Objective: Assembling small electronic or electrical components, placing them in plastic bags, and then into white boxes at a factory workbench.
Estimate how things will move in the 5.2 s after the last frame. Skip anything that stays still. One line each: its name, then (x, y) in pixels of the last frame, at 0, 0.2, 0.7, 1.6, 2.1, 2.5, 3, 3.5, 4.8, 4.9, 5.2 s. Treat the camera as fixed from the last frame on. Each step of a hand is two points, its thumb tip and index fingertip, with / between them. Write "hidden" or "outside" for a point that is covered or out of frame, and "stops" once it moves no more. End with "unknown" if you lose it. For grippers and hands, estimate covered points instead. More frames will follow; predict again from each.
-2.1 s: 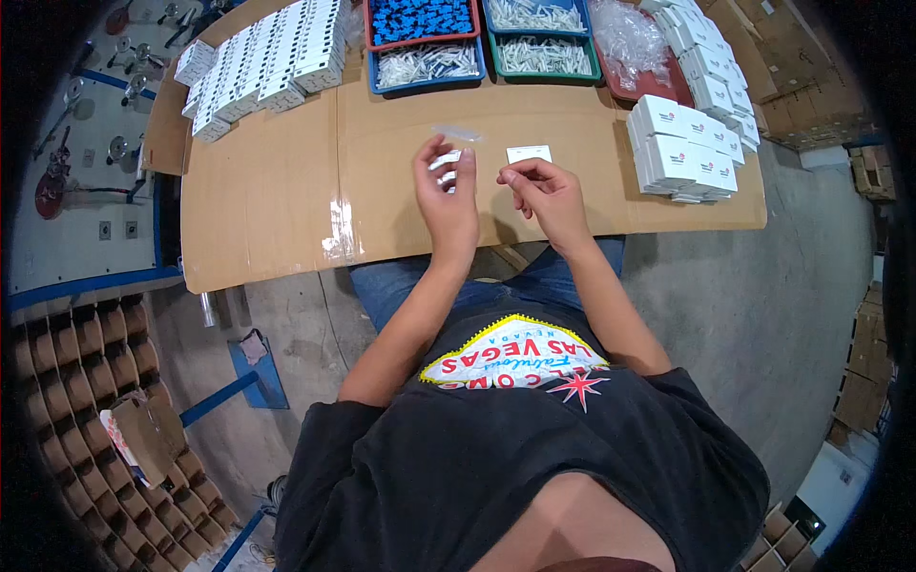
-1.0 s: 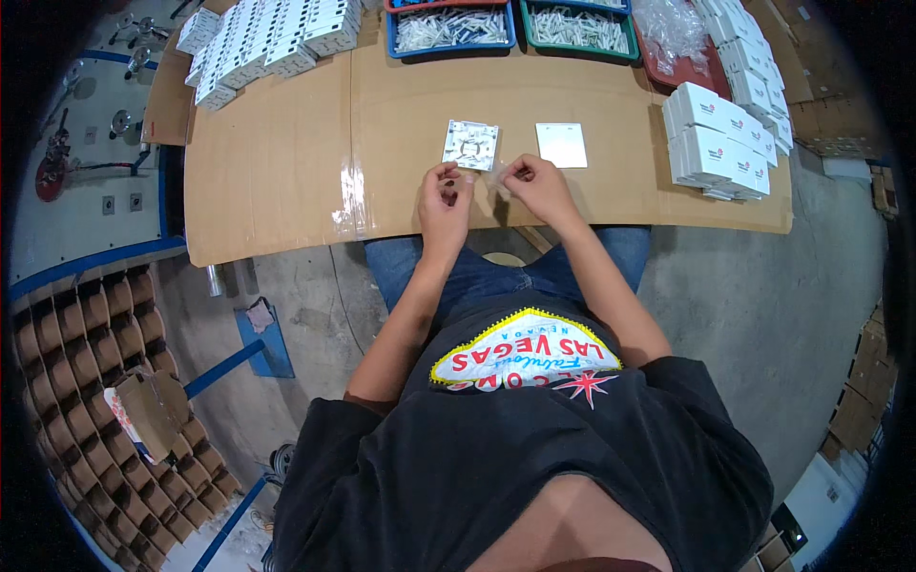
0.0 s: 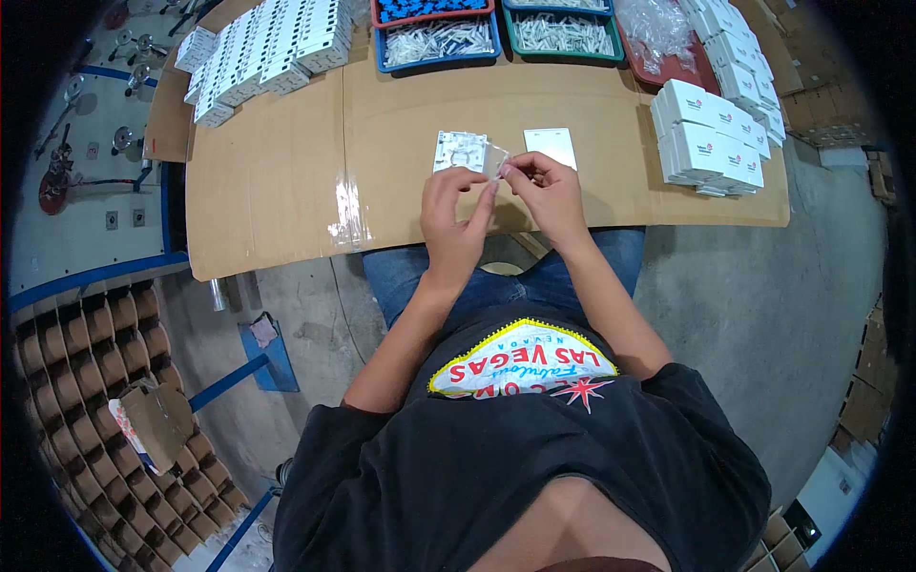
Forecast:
small clear plastic bag: (494, 162) (489, 160) (495, 162) (495, 181) (480, 187) (484, 190) (484, 195) (484, 195) (500, 194) (499, 192) (488, 193)
left hand: (496, 190)/(482, 177) (497, 189)/(486, 182) (488, 185)/(484, 179) (486, 178)/(497, 178) (480, 178)/(482, 170) (461, 175)/(464, 171) (469, 179)/(473, 176) (460, 178)/(468, 179) (518, 212)/(502, 167) (519, 209)/(502, 165) (501, 202)/(487, 171)
right hand: (505, 171)/(502, 168) (502, 176)/(497, 175) (501, 181)/(503, 176) (510, 187)/(500, 172) (497, 191)/(498, 178) (501, 190)/(497, 182) (500, 191)/(493, 191) (501, 193)/(494, 193) (517, 172)/(497, 175) (520, 173)/(499, 175) (508, 181)/(490, 185)

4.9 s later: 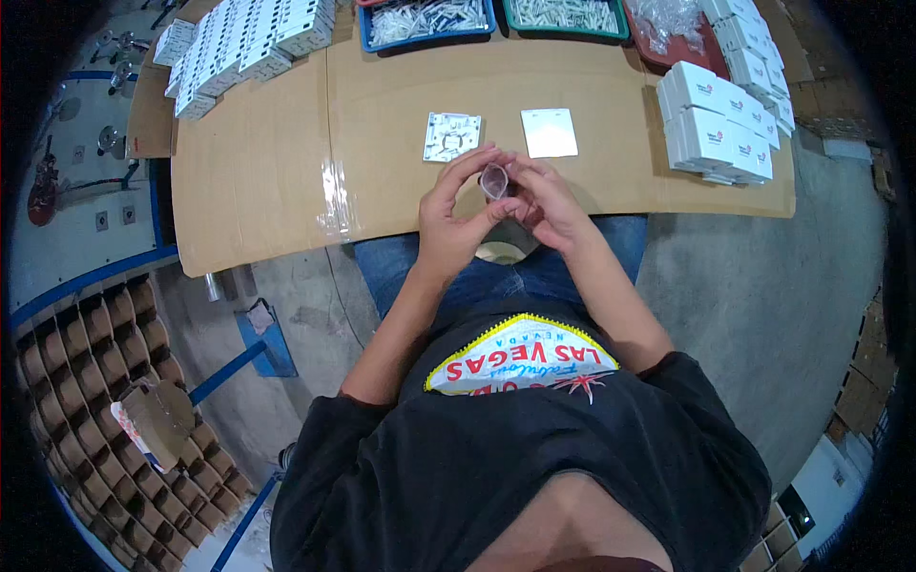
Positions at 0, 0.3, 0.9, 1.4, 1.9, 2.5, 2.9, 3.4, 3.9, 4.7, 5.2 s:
small clear plastic bag: (494, 183) (483, 182) (482, 200) (459, 192) (466, 187) (465, 173) (475, 170) (469, 161) (459, 129) (474, 126) (475, 133)
small white-sleeved screw: hidden hidden hidden hidden hidden hidden outside outside outside (479, 92) hidden
left hand: (516, 202)/(497, 155) (497, 193)/(482, 160) (460, 176)/(493, 184) (444, 175)/(474, 178) (455, 166)/(480, 169) (454, 158)/(477, 160) (466, 153)/(485, 147) (454, 145)/(477, 138) (428, 104)/(472, 104) (455, 101)/(491, 106) (460, 105)/(489, 113)
right hand: (517, 162)/(495, 163) (504, 169)/(485, 173) outside outside outside outside outside outside outside (492, 95)/(482, 91) (472, 107)/(473, 111)

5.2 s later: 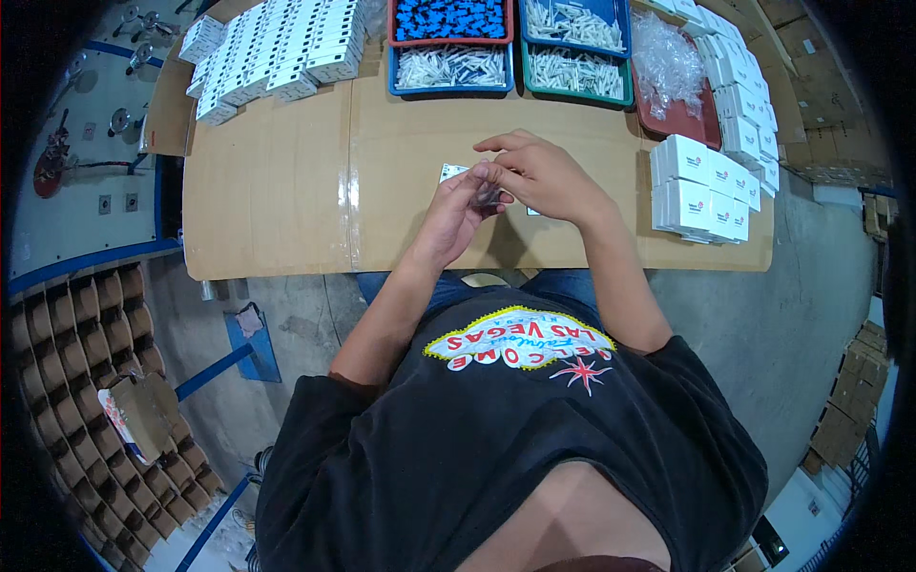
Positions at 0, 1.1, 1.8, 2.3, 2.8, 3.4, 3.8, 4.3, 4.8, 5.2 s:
small white-sleeved screw: hidden hidden hidden hidden (567, 79) (585, 83) (550, 142) (499, 171) hidden hidden
left hand: (476, 166)/(500, 174) (476, 174)/(500, 179) (466, 191)/(493, 189) (467, 189)/(493, 186) (468, 187)/(494, 183) (457, 182)/(491, 180) (464, 160)/(505, 162) (475, 167)/(510, 173) stops
right hand: (487, 172)/(486, 171) (494, 159)/(479, 167) (571, 83)/(574, 84) (567, 83)/(571, 84) (564, 81)/(571, 80) (585, 78)/(577, 76) (557, 139)/(555, 129) (512, 172)/(508, 164) (502, 167)/(499, 164) (493, 160)/(479, 164)

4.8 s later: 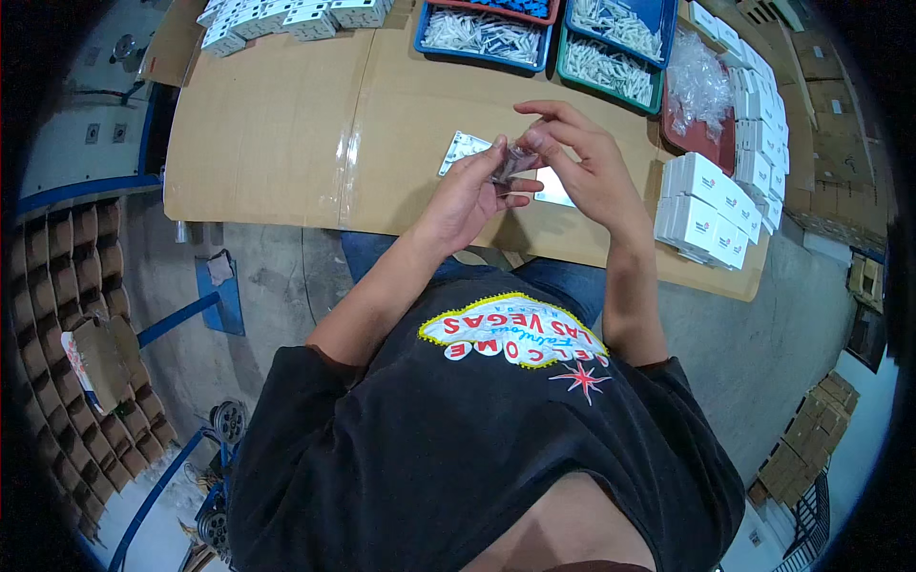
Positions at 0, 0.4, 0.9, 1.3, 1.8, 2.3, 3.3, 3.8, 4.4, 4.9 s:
small clear plastic bag: (512, 162) (511, 161) (499, 171) (486, 166) (471, 176) (461, 174) (475, 157) (483, 168) (484, 168) (487, 178)
small white-sleeved screw: hidden hidden hidden hidden hidden hidden (499, 125) (484, 155) hidden hidden
left hand: (496, 137)/(529, 150) (493, 141)/(522, 147) (486, 144)/(515, 147) (475, 140)/(501, 145) (456, 159)/(486, 164) (444, 156)/(476, 160) (453, 138)/(492, 142) (466, 143)/(495, 151) stops
right hand: (532, 144)/(526, 141) (523, 135)/(503, 137) (503, 136)/(486, 140) (491, 137)/(473, 141) (511, 69)/(510, 63) (486, 46)/(488, 40) (509, 121)/(497, 113) (499, 156)/(490, 150) (485, 146)/(474, 155) (492, 169)/(496, 179)

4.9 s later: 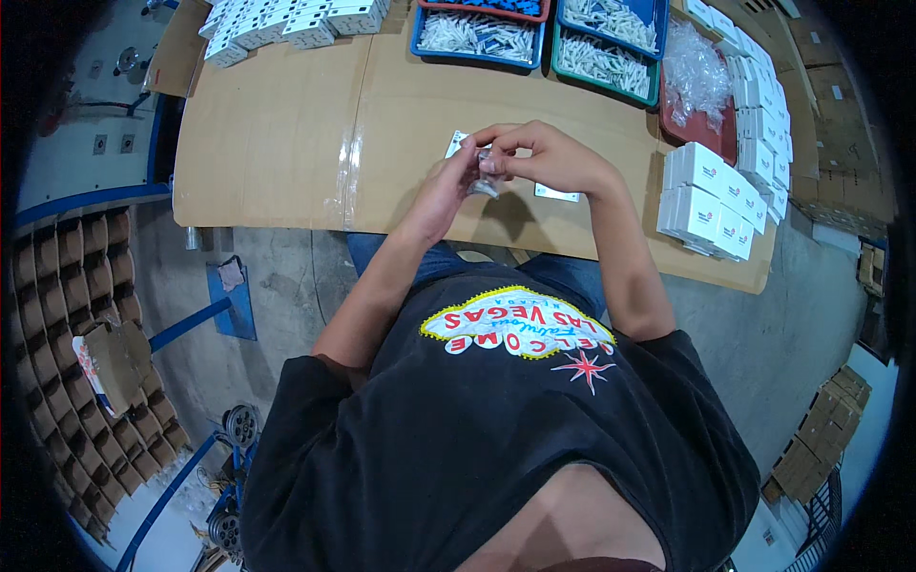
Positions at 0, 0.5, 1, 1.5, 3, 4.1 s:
left hand: (463, 138)/(498, 150) (469, 139)/(502, 155) (470, 143)/(498, 154) (466, 155)/(498, 161) (476, 138)/(510, 145) (482, 147)/(509, 150)
right hand: (488, 165)/(493, 175) (480, 173)/(483, 183) (486, 160)/(483, 170) (597, 48)/(596, 45) (544, 129)/(545, 119) (503, 136)/(486, 148)

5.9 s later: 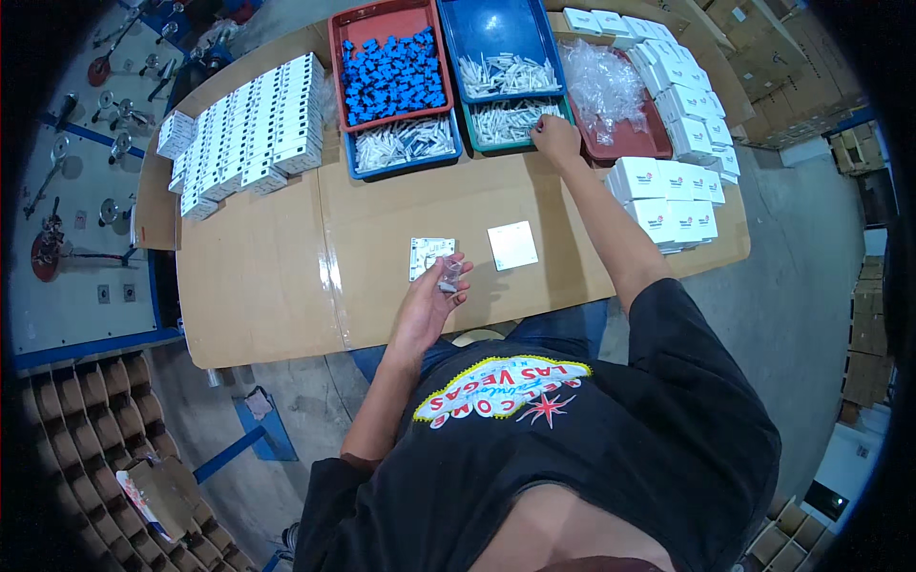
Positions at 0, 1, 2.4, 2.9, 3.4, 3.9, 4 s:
right hand: (533, 131)/(540, 131) (481, 220)/(479, 215) (445, 243)/(437, 245) (444, 257)/(443, 262) (451, 248)/(443, 253) (451, 210)/(450, 212) (450, 190)/(448, 189)

